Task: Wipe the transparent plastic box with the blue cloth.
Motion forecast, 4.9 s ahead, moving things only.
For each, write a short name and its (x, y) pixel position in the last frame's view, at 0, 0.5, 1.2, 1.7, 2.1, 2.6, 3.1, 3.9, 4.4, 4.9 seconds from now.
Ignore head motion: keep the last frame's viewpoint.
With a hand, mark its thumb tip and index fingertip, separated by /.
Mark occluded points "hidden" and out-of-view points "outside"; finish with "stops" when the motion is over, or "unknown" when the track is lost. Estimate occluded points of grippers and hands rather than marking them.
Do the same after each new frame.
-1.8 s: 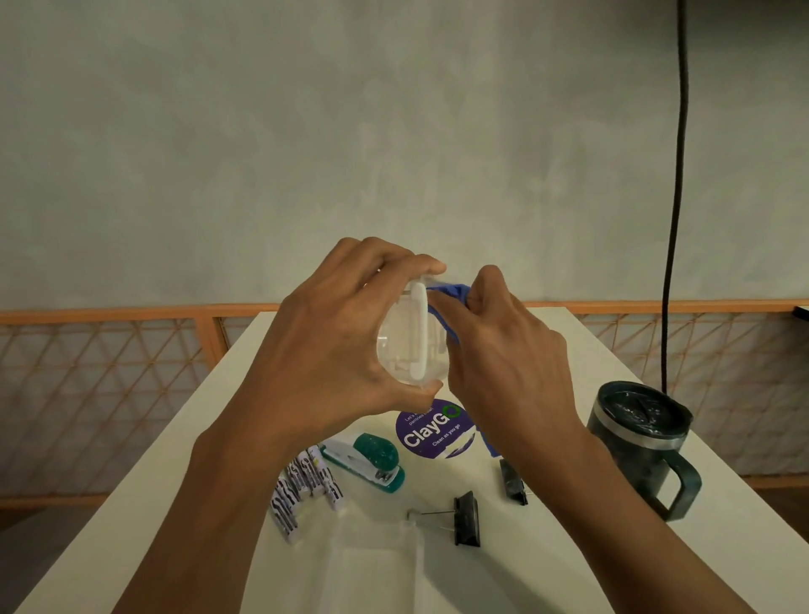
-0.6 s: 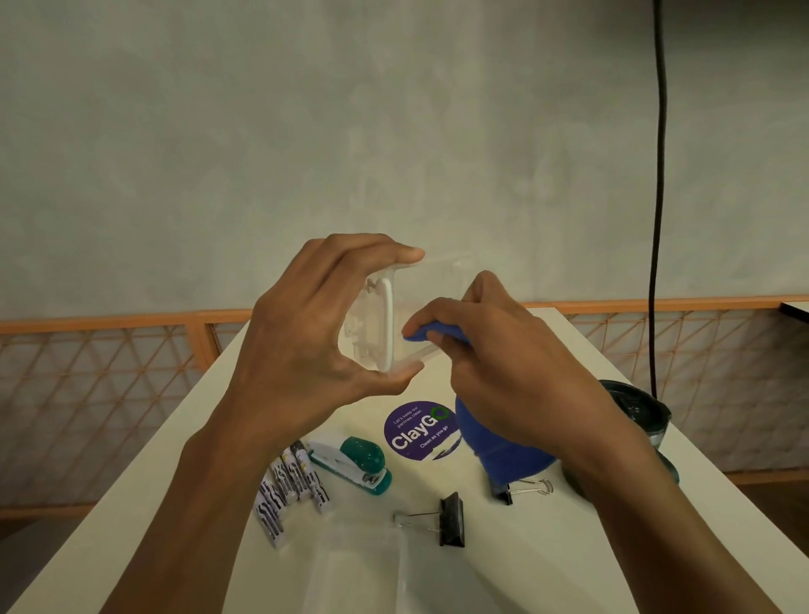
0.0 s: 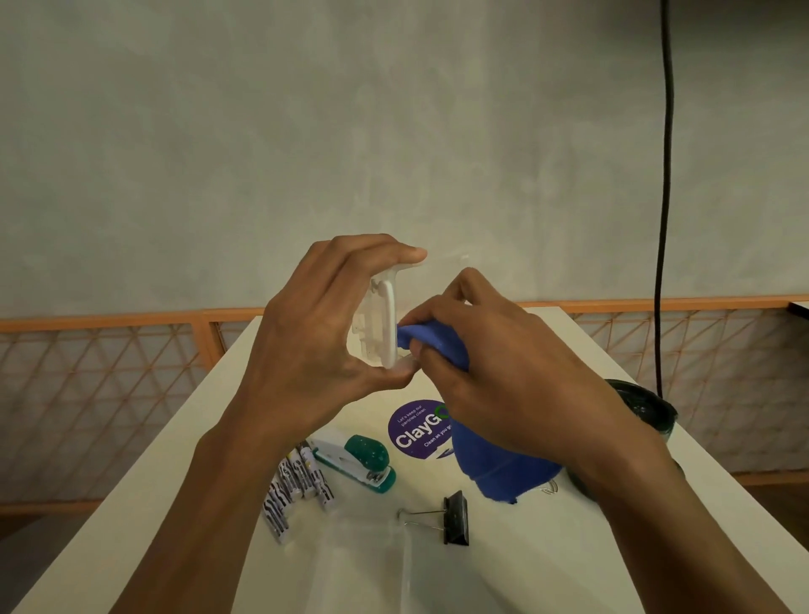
clear plastic box with white latch: (407, 308) (416, 299) (388, 281) (382, 300) (389, 307) (394, 308) (374, 276) (370, 295) (366, 304) (351, 297)
blue cloth: (493, 443) (459, 432) (498, 341) (486, 353) (464, 373) (470, 403) (535, 324) (492, 341) (497, 366) (406, 411)
left hand: (424, 352)/(391, 255) (413, 338)/(397, 261) (407, 357)/(358, 234) (392, 384)/(359, 242) (407, 385)/(378, 250) (412, 385)/(384, 251) (368, 354)/(318, 229) (336, 290)/(355, 292) (333, 292)/(348, 321) (336, 277)/(341, 319)
right hand: (413, 341)/(403, 335) (416, 316)/(407, 351) (492, 252)/(477, 282) (457, 290)/(456, 284) (400, 317)/(394, 304) (408, 327)/(403, 322) (524, 228)/(528, 226) (495, 252)/(482, 262) (474, 272)/(467, 276) (387, 334)/(381, 329)

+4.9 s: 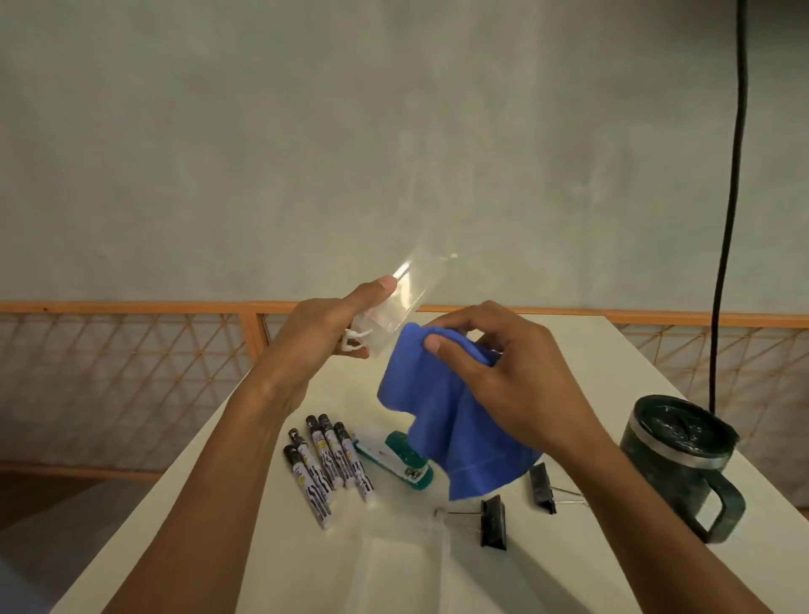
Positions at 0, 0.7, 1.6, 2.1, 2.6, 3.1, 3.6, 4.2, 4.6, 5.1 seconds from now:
clear plastic box with white latch: (402, 297) (259, 379) (263, 376) (269, 382) stops
blue cloth: (453, 411) (499, 366) (505, 365) (510, 360) (501, 363) (509, 360) (512, 359) stops
left hand: (391, 278)/(390, 318) (291, 383)/(235, 388) (299, 376)/(235, 381) (286, 401)/(241, 390) (281, 391)/(242, 384) (280, 393)/(240, 385) (279, 398)/(237, 376) (283, 400)/(239, 384) (283, 403)/(239, 383) (280, 397)/(230, 374)
right hand: (437, 335)/(431, 330) (505, 299)/(506, 286) (506, 300)/(509, 286) (510, 298)/(514, 285) (501, 301)/(505, 289) (510, 297)/(513, 284) (513, 296)/(518, 283) (514, 297)/(519, 282) (516, 296)/(520, 282) (521, 294)/(523, 281)

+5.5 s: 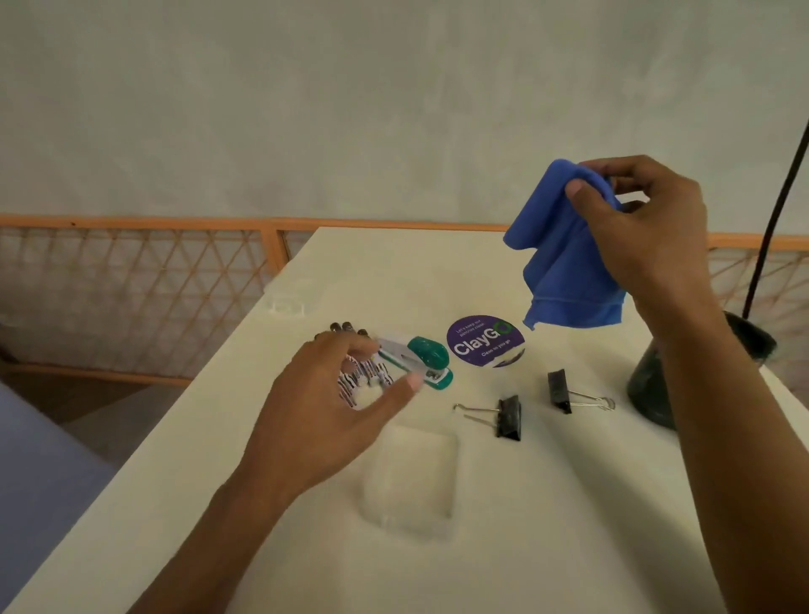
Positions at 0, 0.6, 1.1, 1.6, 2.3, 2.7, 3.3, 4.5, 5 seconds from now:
clear plastic box: (412, 479) (440, 368) (480, 139) (468, 130) (463, 143) (460, 129) (478, 119) (429, 222) (422, 310)
blue cloth: (566, 249) (541, 271) (560, 207) (490, 237) (506, 228) (466, 235) (530, 183) (470, 296) (460, 378)
left hand: (418, 379)/(382, 348) (470, 410)/(418, 342) (478, 170)/(471, 154) (455, 147)/(433, 128) (436, 141)/(433, 137) (441, 153)/(428, 142) (456, 156)/(443, 147) (388, 183)/(463, 213) (371, 281)/(452, 297)
right hand: (582, 176)/(582, 163) (548, 199)/(549, 187) (608, 126)/(613, 111) (501, 180)/(493, 128) (521, 157)/(525, 117) (463, 184)/(469, 131) (543, 109)/(522, 56) (462, 245)/(448, 206) (456, 343)/(439, 307)

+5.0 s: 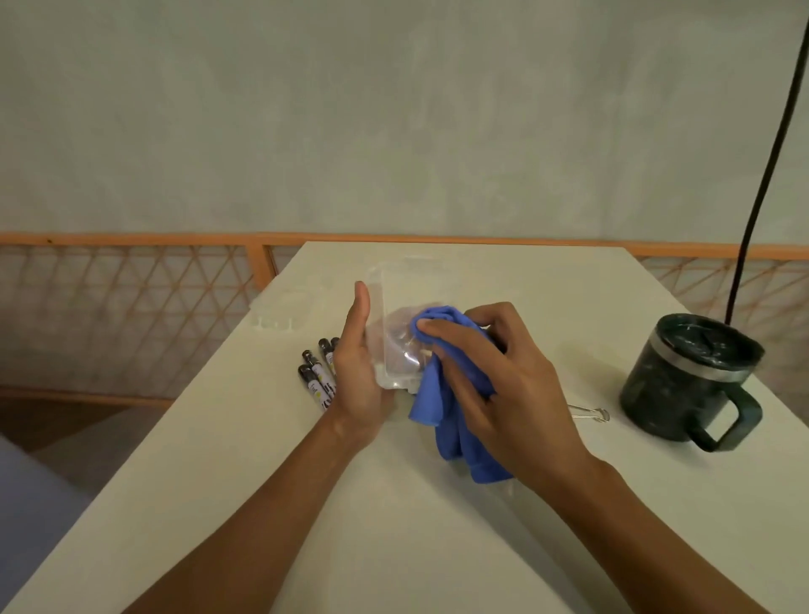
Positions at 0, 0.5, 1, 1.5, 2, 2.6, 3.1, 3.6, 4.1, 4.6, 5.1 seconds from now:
clear plastic box: (413, 323) (412, 327) (414, 323) (422, 331) (420, 333) (412, 328) (424, 343) (435, 334) (418, 308) (415, 309) (417, 295)
blue cloth: (455, 392) (456, 393) (444, 399) (451, 392) (464, 382) (464, 389) (481, 381) (495, 367) (466, 380) (480, 382) (470, 387)
left hand: (361, 294)/(444, 310) (363, 291)/(435, 305) (366, 288)/(438, 312) (378, 293)/(446, 319) (383, 294)/(446, 314) (365, 292)/(420, 293) (417, 313)/(440, 307) (432, 332)/(428, 293) (427, 359)/(403, 272) (414, 346)/(395, 270) (412, 324)/(392, 266)
right hand: (450, 357)/(431, 320) (454, 357)/(436, 322) (436, 379)/(412, 348) (450, 361)/(431, 329) (476, 345)/(463, 308) (470, 352)/(451, 316) (482, 337)/(485, 308) (499, 325)/(507, 292) (472, 338)/(460, 305) (490, 341)/(461, 327) (468, 347)/(462, 321)

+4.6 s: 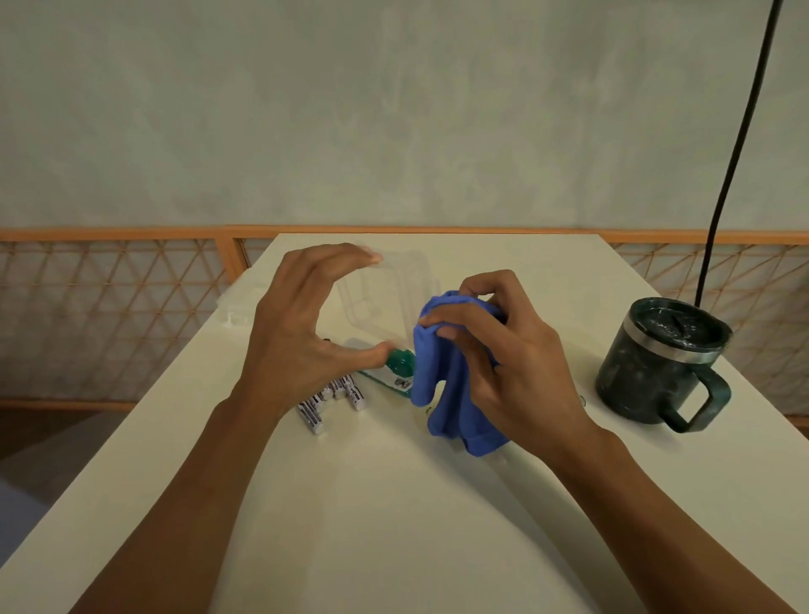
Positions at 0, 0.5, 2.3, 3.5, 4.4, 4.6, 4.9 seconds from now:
clear plastic box: (387, 300) (388, 285) (390, 281) (391, 319) (367, 304) (367, 298) (356, 290)
blue cloth: (455, 373) (445, 379) (478, 332) (447, 359) (426, 368) (430, 363) (424, 368)
left hand: (387, 338)/(364, 259) (385, 315)/(360, 255) (405, 325)/(349, 250) (374, 294)/(372, 286) (348, 287)/(346, 279) (346, 286)/(345, 283) (331, 282)/(332, 279)
right hand: (464, 330)/(433, 317) (442, 337)/(435, 311) (511, 298)/(496, 263) (462, 332)/(434, 290) (439, 352)/(402, 322) (445, 349)/(411, 315) (443, 359)/(401, 330)

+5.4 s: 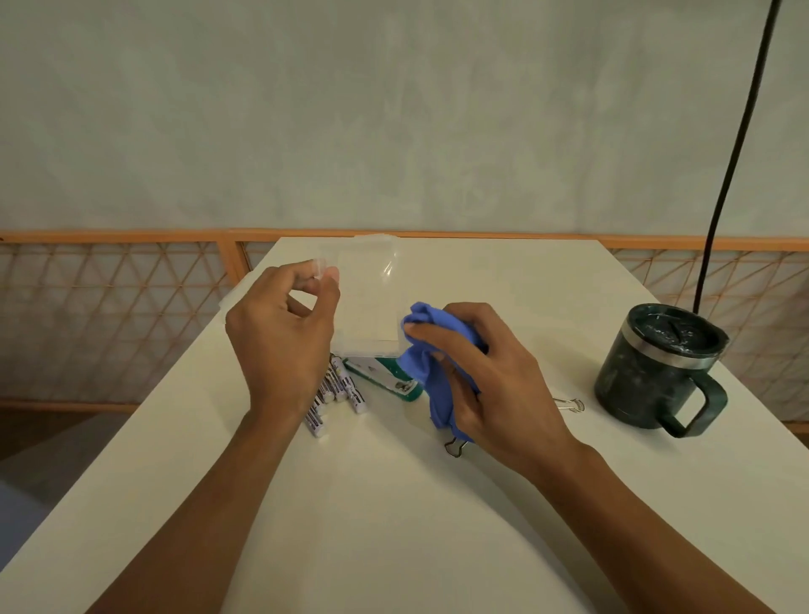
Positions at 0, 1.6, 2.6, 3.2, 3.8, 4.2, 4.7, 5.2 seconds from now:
clear plastic box: (360, 296) (402, 303) (401, 302) (418, 337) (406, 313) (405, 297) (404, 311) (396, 326)
blue cloth: (436, 365) (440, 353) (477, 353) (499, 341) (506, 345) (497, 344) (480, 357) (474, 375)
left hand: (325, 268)/(320, 265) (358, 276)/(342, 295) (357, 271)/(331, 257) (403, 389)/(396, 270) (411, 367)/(386, 269) (380, 303)/(387, 270) (382, 319)/(394, 288) (388, 332)/(386, 296)
right hand: (450, 354)/(420, 319) (449, 359)/(426, 313) (480, 341)/(455, 333) (511, 312)/(477, 312) (503, 306)/(498, 275) (510, 291)/(504, 272) (497, 305)/(478, 287) (479, 311)/(450, 317)

